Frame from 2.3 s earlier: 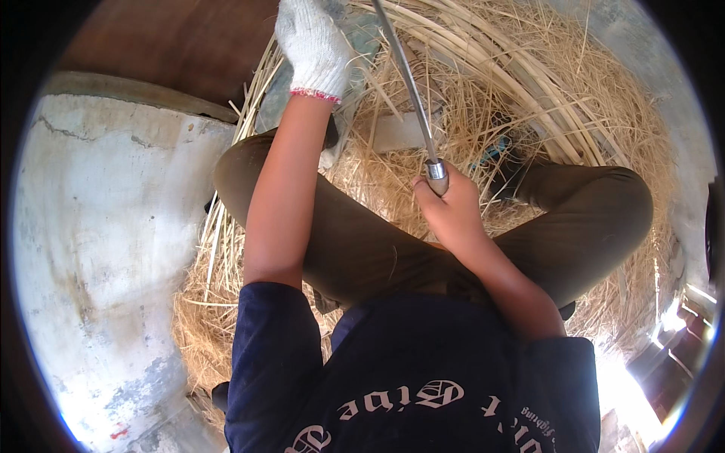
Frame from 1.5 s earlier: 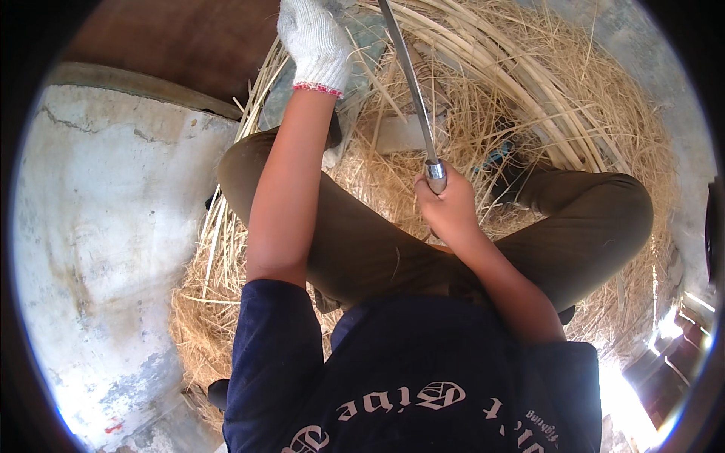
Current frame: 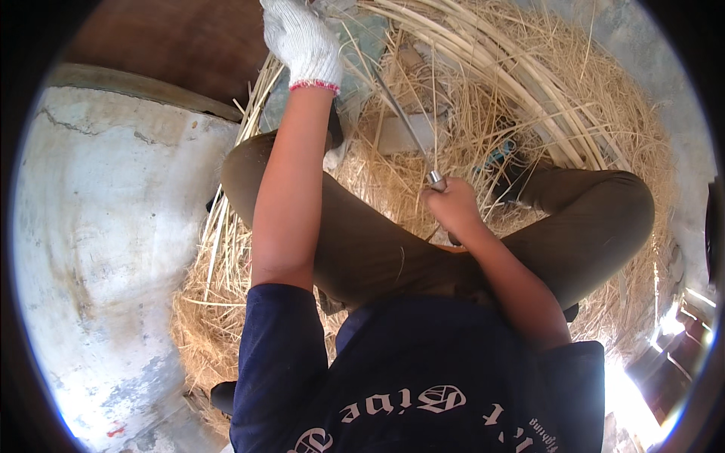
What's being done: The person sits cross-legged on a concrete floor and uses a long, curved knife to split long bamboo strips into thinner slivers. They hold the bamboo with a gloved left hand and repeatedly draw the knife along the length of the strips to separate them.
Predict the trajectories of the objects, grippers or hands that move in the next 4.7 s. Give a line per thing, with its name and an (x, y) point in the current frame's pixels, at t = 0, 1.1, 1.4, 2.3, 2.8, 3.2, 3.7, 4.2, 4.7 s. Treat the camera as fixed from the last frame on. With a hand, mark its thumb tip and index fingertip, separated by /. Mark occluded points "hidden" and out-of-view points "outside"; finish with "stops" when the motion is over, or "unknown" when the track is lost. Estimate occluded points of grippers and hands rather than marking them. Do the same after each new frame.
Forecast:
long curved knife: (412, 134) (424, 135) (400, 118) (442, 116) (415, 125) (406, 126) (411, 121) (402, 141) (405, 125)
thin bamboo strip: (308, 16) (237, 28) (188, 66) (204, 65) (275, 23) (274, 21) (260, 24) (279, 26) (281, 22)
left hand: outside (199, 27)/(245, 5) (122, 91)/(158, 86) (120, 81)/(192, 70) (250, 20)/(293, 9) (245, 16)/(297, 15) (229, 19)/(285, 26) (242, 18)/(293, 9) (243, 20)/(287, 8)
right hand: (428, 191)/(432, 196) (440, 182)/(446, 180) (438, 175)/(444, 171) (433, 166)/(440, 175) (412, 189)/(424, 206) (410, 205)/(419, 214) (415, 196)/(424, 201) (416, 208)/(424, 212) (420, 200)/(428, 205)

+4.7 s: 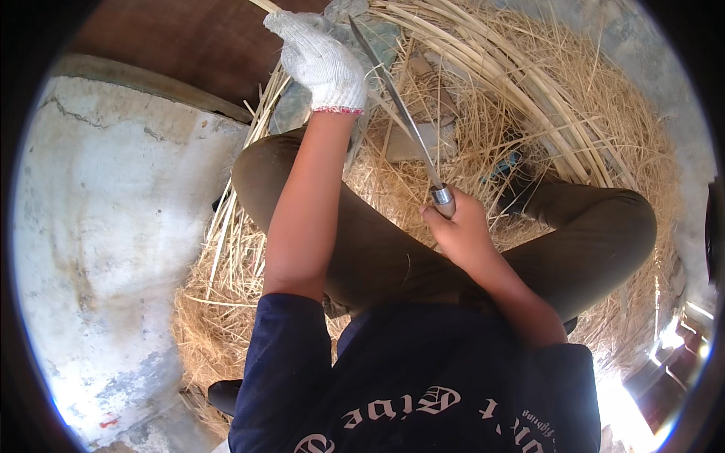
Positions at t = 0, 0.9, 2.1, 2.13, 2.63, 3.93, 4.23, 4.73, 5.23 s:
long curved knife: (415, 134) (427, 131) (416, 144) (416, 143) (431, 139) (424, 133) (420, 141) (415, 146) (414, 145)
thin bamboo strip: (297, 27) (316, 21) (309, 20) (308, 19) (313, 23) hidden hidden hidden hidden
left hand: (260, 23)/(303, 13) (288, 8)/(309, 4) (283, 2)/(319, 8) (278, 3)/(316, 8) (282, 3)/(321, 19) outside/(342, 9) outside/(340, 12) outside/(346, 10) outside/(345, 11)
right hand: (427, 209)/(435, 213) (429, 210)/(435, 217) (427, 210)/(435, 217) (428, 211)/(436, 217) (437, 197)/(446, 207) (434, 196)/(442, 207) (430, 202)/(436, 211) (425, 204)/(431, 216) (425, 207)/(430, 214)

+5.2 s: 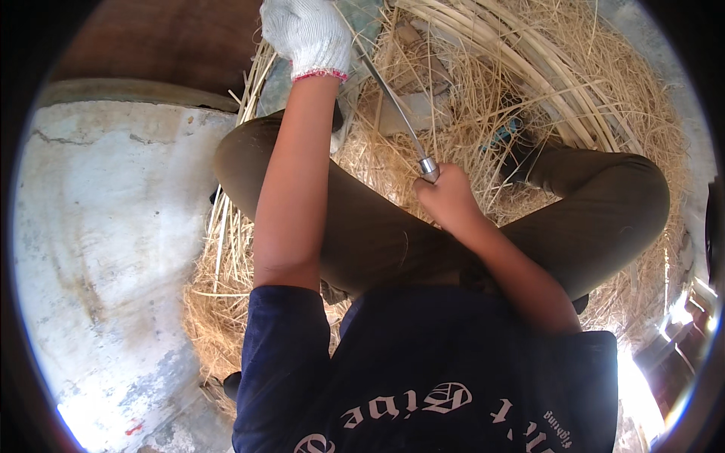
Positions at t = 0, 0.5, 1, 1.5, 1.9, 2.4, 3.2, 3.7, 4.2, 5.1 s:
long curved knife: (402, 118) (411, 119) (411, 118) (453, 130) (441, 116) (460, 131) (403, 122) (406, 115) (404, 112) (399, 119)
thin bamboo strip: hidden hidden hidden (183, 67) (179, 86) (172, 72) (270, 17) (261, 19) (271, 9) (253, 20)
left hand: outside outside outside (90, 134)/(129, 99) (91, 124)/(137, 109) (96, 105)/(165, 79) (232, 4)/(284, 19) (222, 22)/(267, 6) (228, 12)/(279, 1) (218, 22)/(259, 2)
right hand: (419, 182)/(426, 189) (432, 176)/(438, 180) (431, 170)/(437, 175) (449, 160)/(453, 162) (439, 162)/(441, 167) (440, 160)/(445, 163) (419, 188)/(428, 197) (420, 184)/(430, 194) (417, 182)/(431, 189) (422, 175)/(430, 184)

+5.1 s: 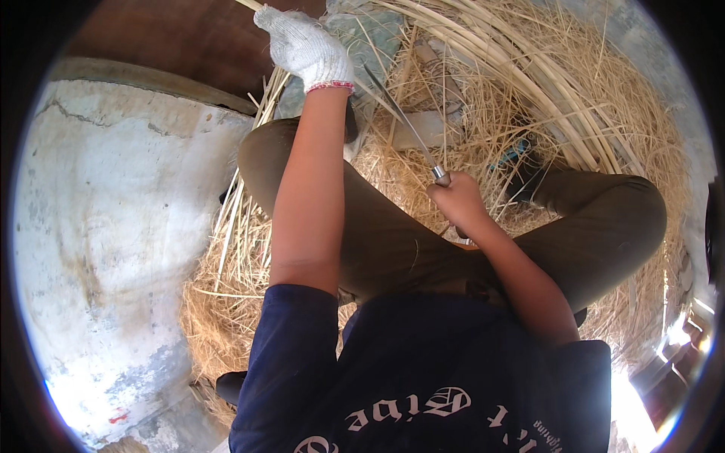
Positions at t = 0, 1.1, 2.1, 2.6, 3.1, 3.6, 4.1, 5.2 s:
thin bamboo strip: (285, 25) (276, 36) (283, 36) (286, 32) (276, 39) (272, 43) (262, 46) (293, 33)
left hand: (253, 21)/(292, 7) (246, 31)/(278, 23) (245, 33)/(283, 28) (251, 27)/(287, 26) (244, 32)/(289, 25) (240, 33)/(285, 27) (228, 40)/(279, 24) (263, 28)/(298, 19)

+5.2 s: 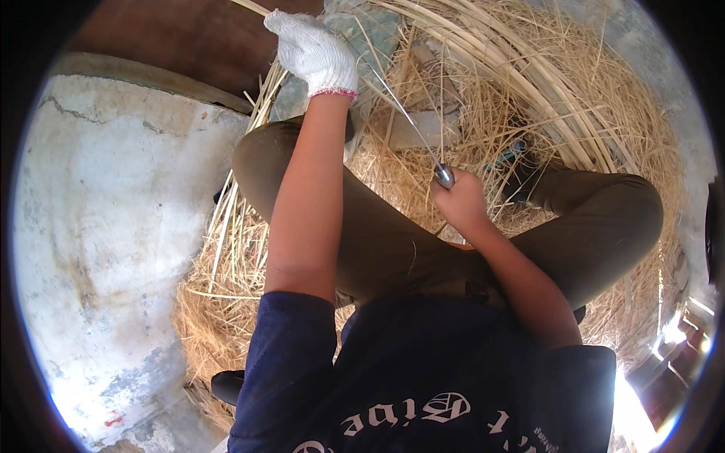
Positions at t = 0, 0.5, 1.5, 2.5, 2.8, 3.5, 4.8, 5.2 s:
long curved knife: (416, 131) (424, 140) (432, 112) (641, 138) (629, 150) (661, 107) (650, 104) (651, 108)
thin bamboo strip: (294, 29) (297, 25) (196, 97) (211, 124) (233, 146) hidden hidden hidden
left hand: (267, 22)/(302, 14) (264, 22)/(304, 16) (120, 149)/(180, 113) (187, 170)/(207, 160) (281, 211)/(303, 205) outside/(400, 2) (504, 102)/(504, 80) (504, 104)/(506, 81)
right hand: (436, 188)/(440, 194) (444, 190)/(448, 193) (453, 168)/(460, 167) (600, 253)/(606, 252) (609, 273)/(614, 266) (656, 132)/(661, 148) (673, 141)/(673, 156) (675, 145)/(674, 155)

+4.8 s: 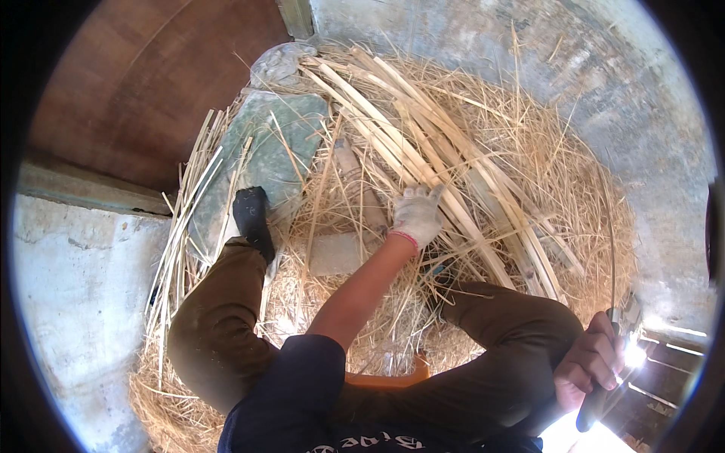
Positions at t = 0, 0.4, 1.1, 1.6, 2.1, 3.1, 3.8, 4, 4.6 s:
long curved knife: (613, 277) (612, 282) (613, 280) (610, 281) (609, 283) (604, 289) (606, 295) stops
wide flat bamboo slat: (436, 164) (436, 164) (436, 164) (436, 164) (457, 181) (480, 176) (487, 187) (512, 185) (481, 193)
left hand: (433, 215)/(435, 186) (433, 216)/(437, 187) (433, 216)/(432, 204) (457, 193)/(430, 190) (456, 188)/(432, 187) (460, 168)/(450, 164) (437, 164)/(430, 161) (446, 149)/(442, 148) (416, 150)/(413, 152)
right hand: (623, 333)/(616, 346) (623, 335)/(618, 345) (625, 342)/(618, 347) (625, 341)/(619, 349) (622, 346)/(617, 351) (620, 344)/(612, 351) (616, 346)/(611, 354) stops

